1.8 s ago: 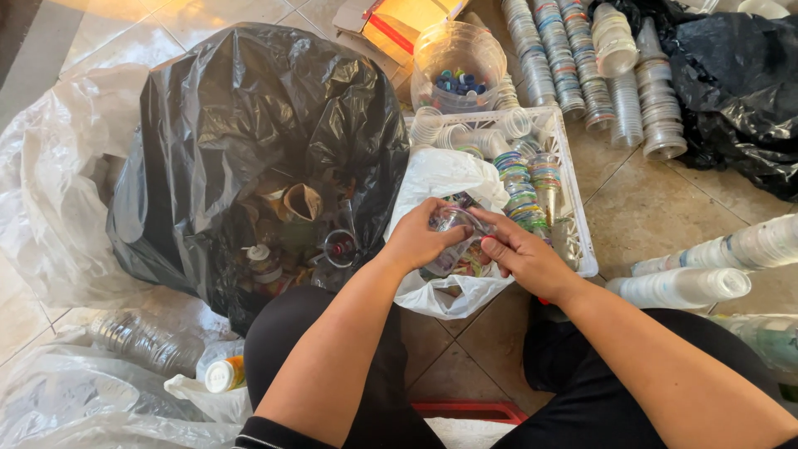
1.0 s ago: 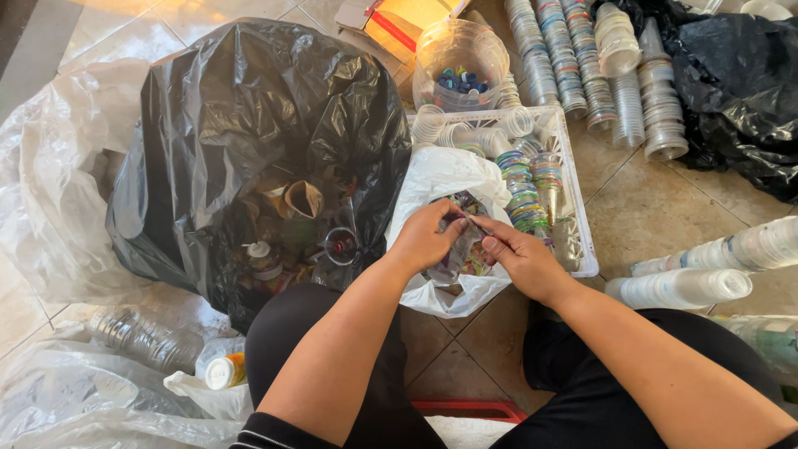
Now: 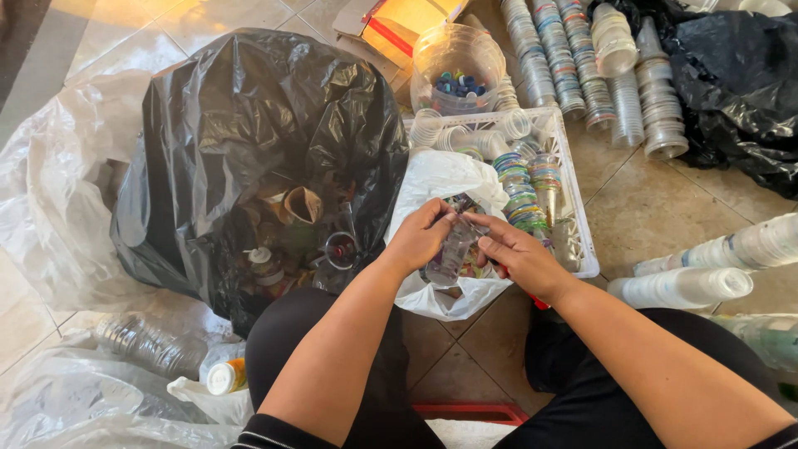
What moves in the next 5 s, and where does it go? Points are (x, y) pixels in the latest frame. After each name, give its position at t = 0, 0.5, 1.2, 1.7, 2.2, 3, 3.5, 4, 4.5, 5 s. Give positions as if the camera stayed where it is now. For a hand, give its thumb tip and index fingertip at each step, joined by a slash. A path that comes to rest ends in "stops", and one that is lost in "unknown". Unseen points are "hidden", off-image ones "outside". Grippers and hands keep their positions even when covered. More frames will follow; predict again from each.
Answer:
red utility knife: (536, 298) (538, 301) (524, 294) (521, 288) (517, 283) (538, 296) (528, 292) (524, 285) (519, 277) (520, 285)

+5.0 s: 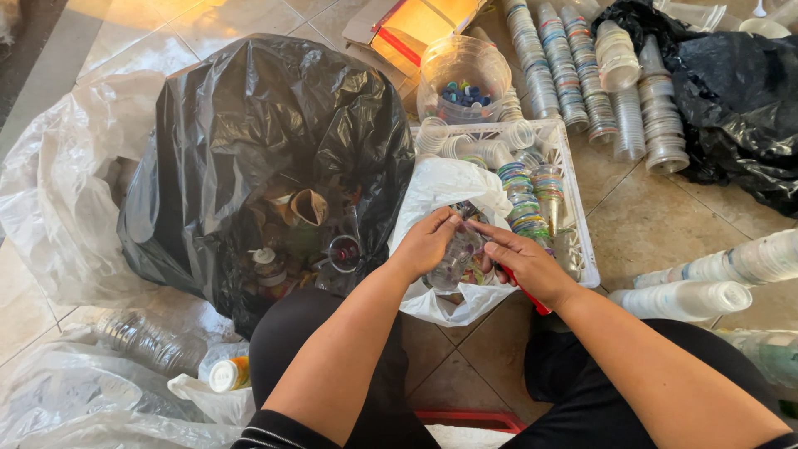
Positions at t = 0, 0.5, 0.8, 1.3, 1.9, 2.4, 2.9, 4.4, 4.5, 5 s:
clear plastic cup with purple print: (454, 254) (467, 250) (461, 252) (458, 255) (458, 256) (463, 257) (463, 248) (471, 224) (465, 218) (505, 211)
red utility knife: (526, 291) (545, 306) (523, 284) (545, 305) (546, 308) (536, 294) (526, 280) (539, 264) (540, 266) (547, 219)
left hand: (453, 219)/(463, 228) (465, 227)/(470, 228) (455, 220)/(462, 225) (458, 223)/(461, 231) (458, 222)/(461, 233) (462, 230)/(464, 235) (455, 218)/(464, 219) (486, 244)/(472, 244) (478, 233)/(461, 232) (472, 206)/(465, 198)
right hand: (488, 245)/(471, 224) (498, 239)/(486, 222) (493, 243)/(476, 218) (488, 249)/(473, 224) (488, 248)/(474, 225) (483, 250)/(471, 230) (505, 229)/(489, 210) (507, 233)/(514, 238) (512, 219)/(515, 232) (502, 230)/(529, 204)

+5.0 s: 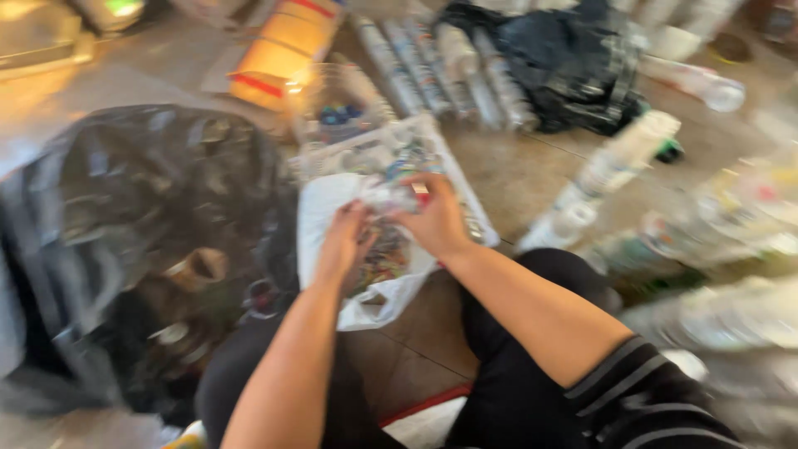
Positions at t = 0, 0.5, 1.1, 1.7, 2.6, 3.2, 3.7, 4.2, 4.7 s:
clear plastic cup with purple print: (389, 200) (570, 184) (672, 356) (753, 341) (596, 241) (593, 242) (592, 244) (590, 247) (600, 281)
red utility knife: (421, 193) (652, 182) (729, 384) outside (769, 387) (763, 404) outside (716, 394) (680, 372)
clear plastic cup with pale green rim: hidden (679, 364) (679, 364) (679, 364) (679, 364) (715, 360) (747, 352) (672, 352) (636, 338)
left hand: (360, 205)/(356, 199) (400, 195)/(413, 180) (463, 227)/(469, 206) (490, 244)/(500, 223) (611, 264)/(585, 235) (604, 259)/(587, 242) (604, 261)/(586, 242) (610, 268)/(579, 242) (618, 305)/(592, 270)
right hand: (389, 217)/(402, 186) (577, 201)/(607, 158) (668, 366)/(695, 344) (773, 354)/outside (711, 356)/(726, 318) (709, 373)/(717, 348) (775, 359)/(783, 341) (654, 350)/(671, 334) (625, 335)/(643, 321)

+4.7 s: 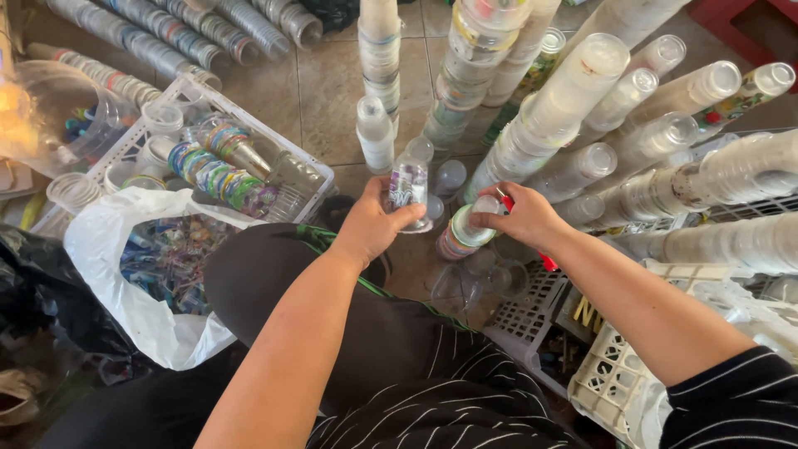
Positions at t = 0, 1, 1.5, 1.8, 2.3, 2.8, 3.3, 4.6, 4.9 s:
clear plastic cup with purple print: (409, 191) (517, 176) (449, 186) (448, 184) (499, 221) (494, 227) (517, 218) (440, 185) (438, 190)
red utility knife: (524, 224) (600, 216) (567, 218) (591, 214) (521, 220) (536, 241) (544, 253) (500, 271) (509, 271)
clear plastic cup with pale green rim: (479, 217) (529, 213) (517, 201) (549, 197) hidden hidden hidden (506, 220) (506, 220)
white cup with brown and colorful print: (493, 220) (493, 220) (493, 220) (493, 220) (498, 221) (503, 221) (507, 222) (450, 192) (447, 198)
short stack of cups with colorful rims: (461, 236) (461, 236) (461, 236) (461, 236) (468, 238) (475, 241) (482, 234) (463, 243) (465, 240)
left hand: (427, 206)/(403, 183) (517, 207)/(516, 147) (470, 210)/(439, 182) (466, 209)/(436, 178) (500, 250)/(500, 201) (464, 244)/(453, 211) (455, 254)/(455, 226) (471, 191)/(450, 188) (464, 195)/(441, 196)
right hand: (468, 220)/(482, 197) (563, 196)/(564, 168) (518, 209)/(528, 184) (546, 198)/(561, 174) (506, 220)/(512, 217) (485, 241)/(500, 193) (504, 231)/(524, 216) (478, 257)/(486, 233) (476, 256)/(493, 227)

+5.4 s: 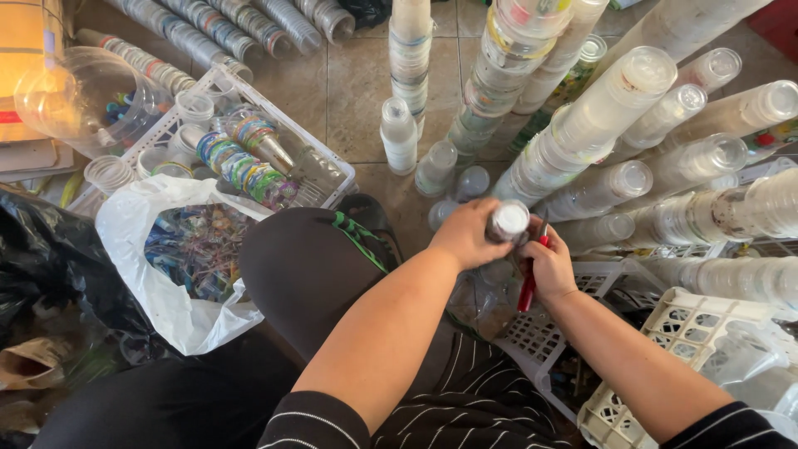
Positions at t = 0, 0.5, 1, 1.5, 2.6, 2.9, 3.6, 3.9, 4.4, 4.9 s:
clear plastic cup with purple print: (506, 222) (483, 242) (494, 233) (493, 235) (517, 237) (518, 236) (551, 192) (528, 196) (533, 193) (571, 187)
red utility knife: (532, 268) (515, 278) (543, 257) (553, 259) (559, 262) (559, 262) (572, 252) (570, 256) (570, 251) (602, 239)
white cup with brown and colorful print: hidden hidden hidden hidden (499, 240) (501, 240) (529, 198) (505, 196) (513, 194) (488, 187)
left hand: (511, 247)/(500, 211) (465, 241)/(472, 229) (489, 261)/(484, 219) (477, 263)/(469, 216) (156, 276)/(146, 237) (160, 273)/(152, 238) (488, 262)/(450, 180) (488, 228)/(482, 170) (497, 230)/(486, 171) (480, 218)/(465, 161)
right hand: (522, 253)/(523, 218) (494, 267)/(493, 240) (512, 245)/(513, 213) (520, 240)/(523, 211) (532, 255)/(535, 216) (528, 247)/(537, 212) (580, 197)/(585, 179) (566, 201)/(563, 190) (564, 197)/(550, 171) (599, 184)/(597, 169)

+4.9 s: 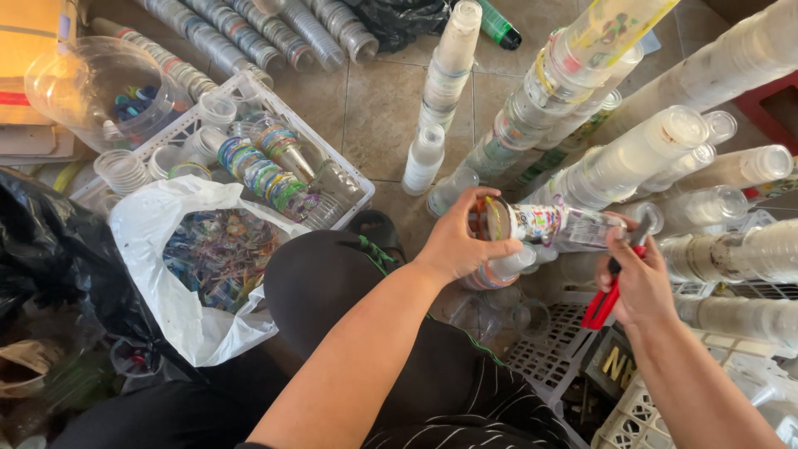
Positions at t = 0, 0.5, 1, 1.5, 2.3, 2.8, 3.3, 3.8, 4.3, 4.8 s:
clear plastic cup with purple print: (589, 231) (516, 265) (528, 258) (529, 257) (573, 218) (539, 226) (487, 189) (471, 197) (460, 207) (460, 205)
red utility knife: (615, 281) (556, 293) (565, 281) (569, 285) (601, 267) (579, 261) (532, 284) (518, 275) stops
white cup with brown and colorful print: (524, 223) (512, 203) (498, 192) (497, 195) (514, 222) (527, 230) (486, 196) (477, 203) (467, 212) (468, 210)
left hand: (511, 251)/(498, 196) (490, 200)/(476, 201) (477, 185)/(467, 207) (477, 190)/(463, 209) (494, 215)/(483, 212) (517, 245)/(499, 225) (481, 221)/(475, 206) (488, 230)/(479, 213) (489, 227)/(481, 212) (482, 220)/(478, 213)
right hand: (617, 231)/(613, 216) (513, 273)/(528, 241) (524, 264)/(540, 234) (528, 273)/(537, 238) (595, 223)/(600, 205) (555, 231)/(562, 203) (503, 258)/(511, 228) (489, 248)/(511, 212) stops

